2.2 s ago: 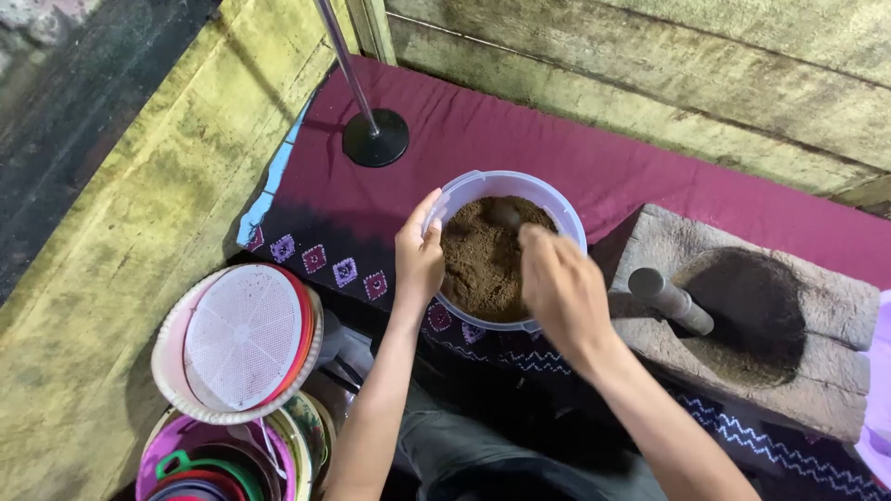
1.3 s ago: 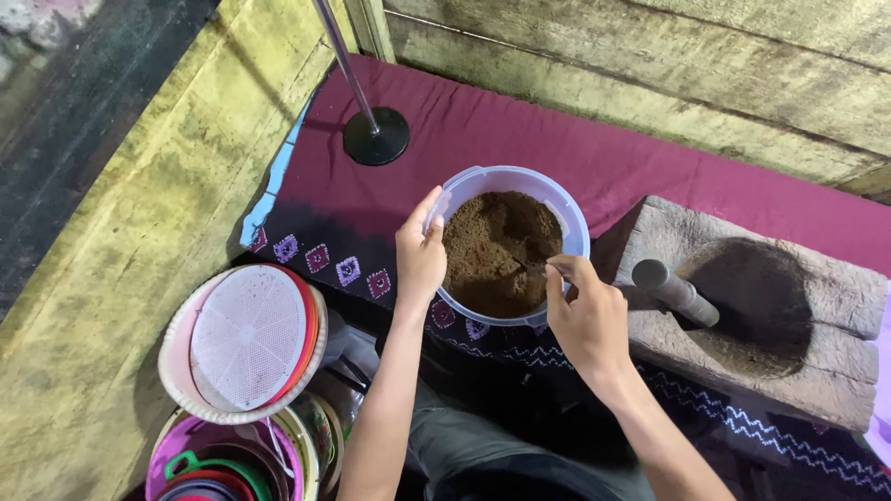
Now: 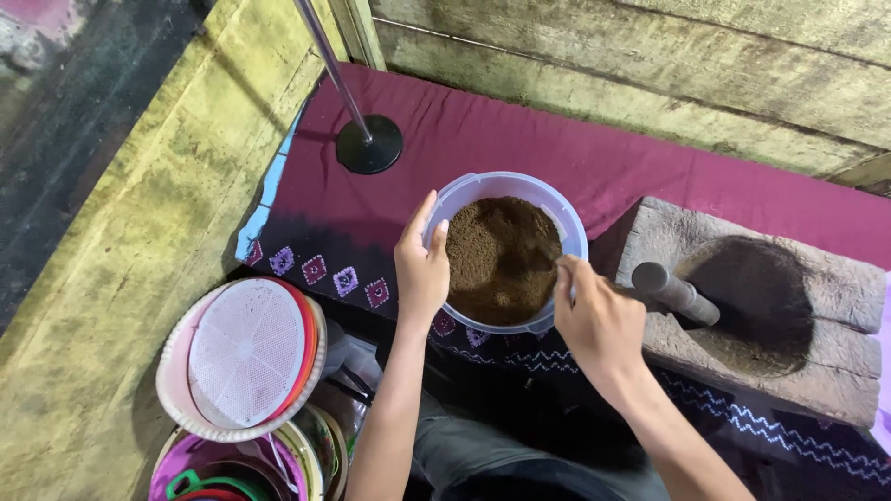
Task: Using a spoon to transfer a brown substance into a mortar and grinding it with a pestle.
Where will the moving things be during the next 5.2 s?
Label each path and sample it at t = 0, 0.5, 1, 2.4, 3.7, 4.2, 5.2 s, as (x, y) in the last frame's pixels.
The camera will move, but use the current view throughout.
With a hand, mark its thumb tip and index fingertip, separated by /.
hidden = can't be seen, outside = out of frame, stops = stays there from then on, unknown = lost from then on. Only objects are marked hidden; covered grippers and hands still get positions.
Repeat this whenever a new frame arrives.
metal spoon: (551, 266) (533, 279) (540, 281) (537, 269) (566, 222) (631, 206) outside
left hand: (439, 223)/(435, 190) (435, 221)/(437, 188) (436, 222)/(439, 191) (442, 217)/(449, 191) (422, 218)/(484, 188) (455, 178)/(533, 142) (712, 209)/(759, 182)
right hand: (565, 271)/(563, 261) (548, 289)/(544, 273) (554, 282)/(546, 271) (573, 267)/(571, 258) (613, 209)/(620, 196) (697, 200)/(704, 182) outside

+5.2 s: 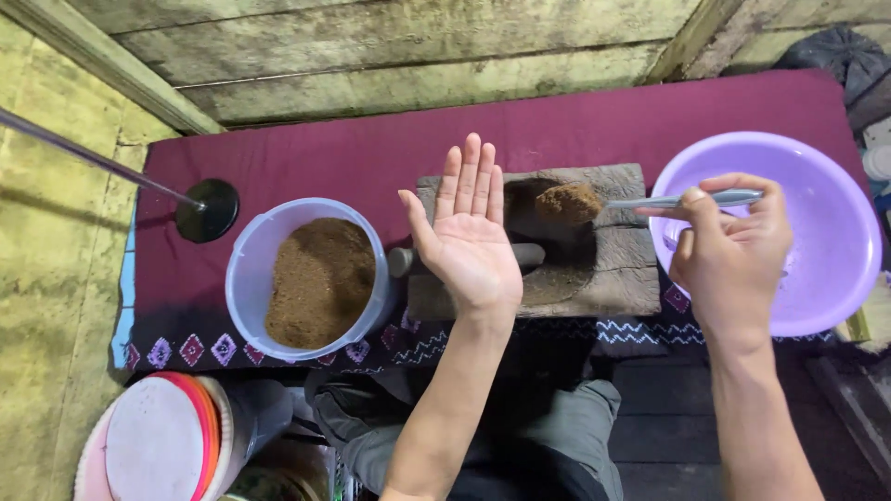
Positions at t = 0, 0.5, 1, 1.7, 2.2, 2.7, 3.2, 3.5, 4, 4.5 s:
metal spoon: (643, 203) (589, 228) (599, 229) (609, 185) (293, 272) (331, 296) (320, 316) (324, 308) (336, 284) (327, 293)
left hand: (399, 196)/(457, 148) (413, 208)/(470, 163) (397, 222)/(467, 171) (293, 245)/(400, 121) (51, 370)/(137, 237) (148, 376)/(209, 270) (164, 391)/(220, 275) (157, 385)/(216, 275) (128, 370)/(188, 265) (126, 365)/(181, 266)
right hand: (693, 190)/(708, 187) (615, 249)/(602, 237) (630, 249)/(610, 240) (682, 197)/(704, 197) (325, 272)/(340, 267) (336, 295)/(332, 288) (327, 310)/(322, 307) (342, 298)/(337, 289) (363, 273)/(367, 264) (353, 280)/(356, 269)

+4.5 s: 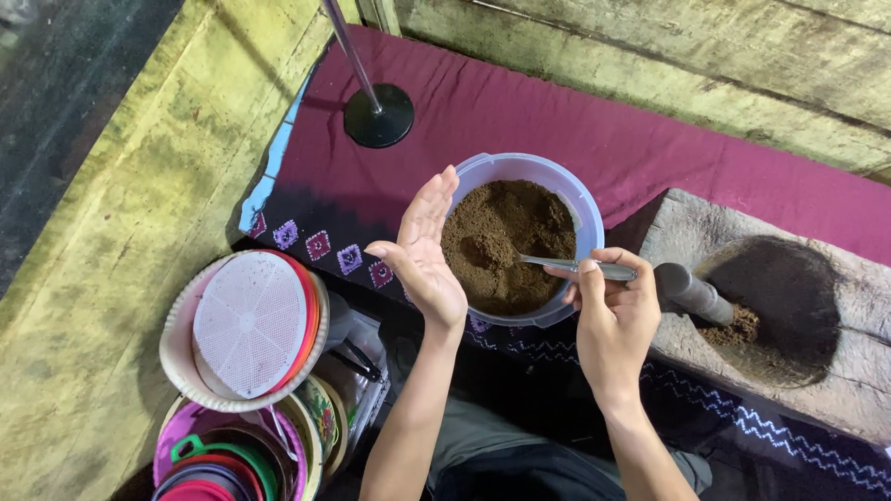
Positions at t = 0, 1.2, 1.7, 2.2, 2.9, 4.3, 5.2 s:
metal spoon: (548, 262) (586, 244) (579, 247) (688, 234) outside (822, 355) (821, 342)
left hand: (368, 253)/(439, 174) (372, 242)/(435, 180) (411, 220)/(492, 181) (468, 181)/(573, 137) (731, 207)/(861, 191) (808, 256)/(861, 252) (799, 278)/(874, 279)
right hand: (590, 263)/(593, 252) (635, 240)/(646, 231) (636, 242)/(647, 235) (753, 231)/(786, 227) outside (869, 397)/(850, 382) (841, 351)/(846, 345)

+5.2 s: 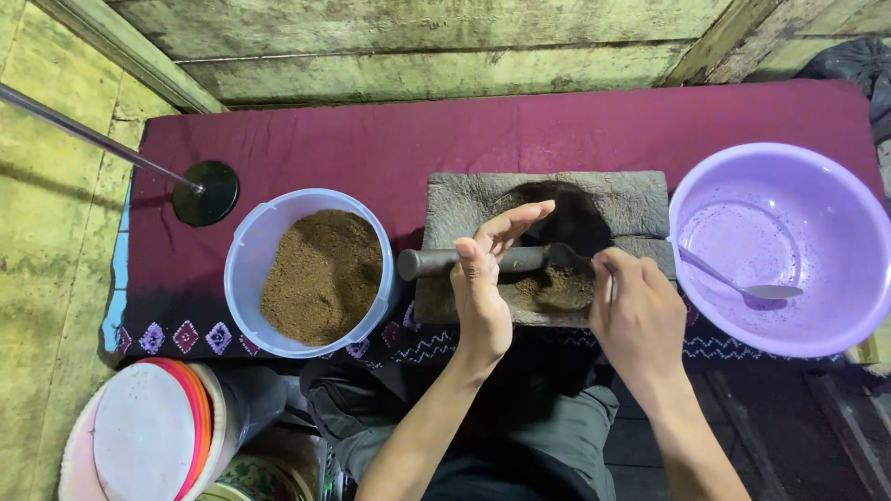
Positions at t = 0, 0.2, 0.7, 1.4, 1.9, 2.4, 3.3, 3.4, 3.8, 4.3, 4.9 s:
metal spoon: (588, 264) (602, 244) (450, 227) (321, 275) (330, 295) (337, 301) (338, 285) (339, 287) (343, 271) (335, 265) (387, 237)
left hand: (454, 240)/(539, 210) (450, 250)/(529, 216) (209, 345)/(293, 236) (177, 322)/(241, 256) (176, 334)/(246, 258) (168, 352)/(236, 258) (119, 362)/(185, 256) (120, 355)/(184, 254) (131, 341)/(185, 253) (217, 286)/(274, 228) (230, 248)/(301, 180)
right hand: (606, 265)/(602, 260) (622, 255)/(616, 246) (516, 271)/(495, 268) (340, 278)/(324, 271) (338, 289)/(336, 287) (350, 293)/(347, 290) (366, 274)/(369, 265) (367, 278)/(371, 265) (377, 263)/(380, 248) (365, 247)/(372, 247) (430, 217)/(434, 220)

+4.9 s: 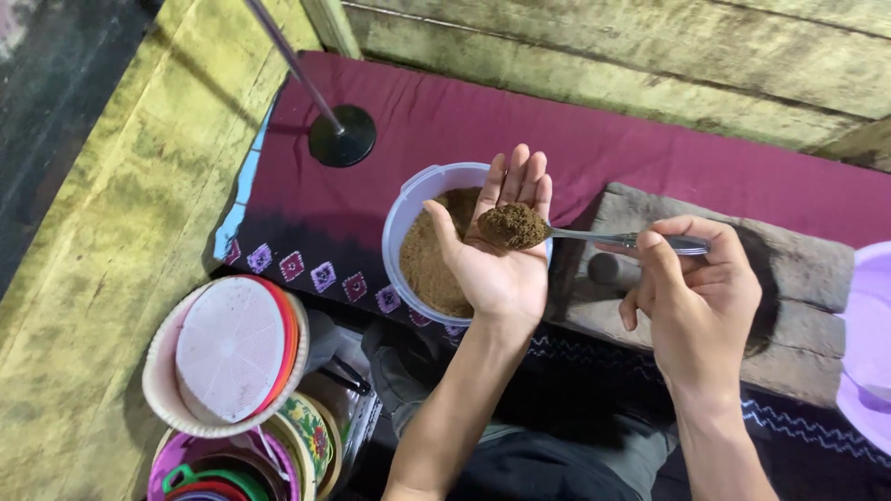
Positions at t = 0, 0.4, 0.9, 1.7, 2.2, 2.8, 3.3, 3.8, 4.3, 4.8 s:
metal spoon: (592, 237) (775, 245) (854, 303) (791, 295) (799, 301) (854, 324) (587, 283) (460, 240) (474, 277) (481, 287)
left hand: (422, 202)/(503, 156) (562, 187)/(660, 156) (709, 207)/(763, 172) (784, 222)/(766, 200) (744, 229)/(759, 210) (794, 271)/(803, 218) (408, 253)/(481, 171) (358, 249)/(410, 188) (347, 269)/(404, 196) (335, 284)/(402, 200)
right hand: (652, 231)/(656, 235) (858, 255)/(877, 260) outside (820, 319)/(822, 310) (835, 333)/(834, 324) outside (641, 329)/(649, 322) (482, 260)/(482, 261) (498, 291)/(496, 286) (505, 286)/(503, 284)

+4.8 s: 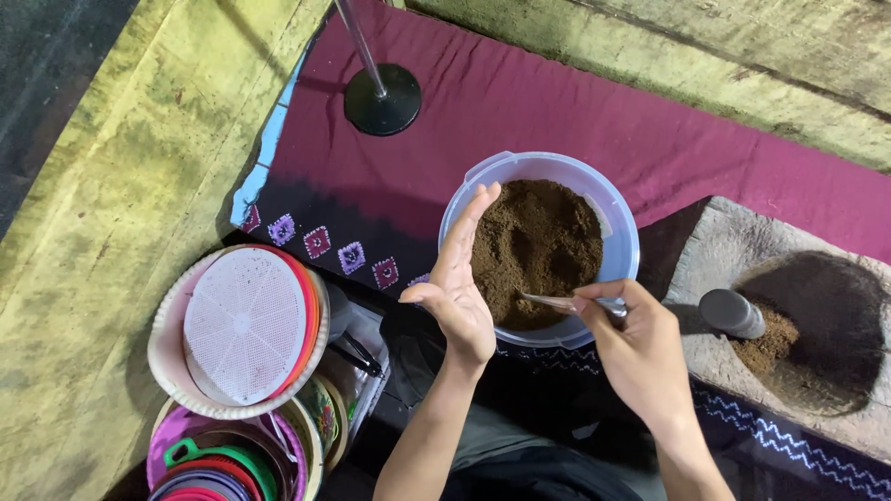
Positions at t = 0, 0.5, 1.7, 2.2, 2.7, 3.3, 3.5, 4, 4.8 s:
metal spoon: (548, 299) (568, 279) (629, 283) (689, 293) (864, 330) outside outside outside outside
left hand: (408, 297)/(487, 195) (385, 294)/(464, 181) (436, 245)/(511, 192) (476, 235)/(571, 189) (623, 221)/(748, 187) (834, 237)/outside (836, 251)/outside (844, 265)/outside (811, 281)/outside
right hand: (579, 302)/(574, 298) (615, 280)/(614, 286) (696, 278)/(700, 283) (764, 289)/(770, 295) outside outside outside outside outside

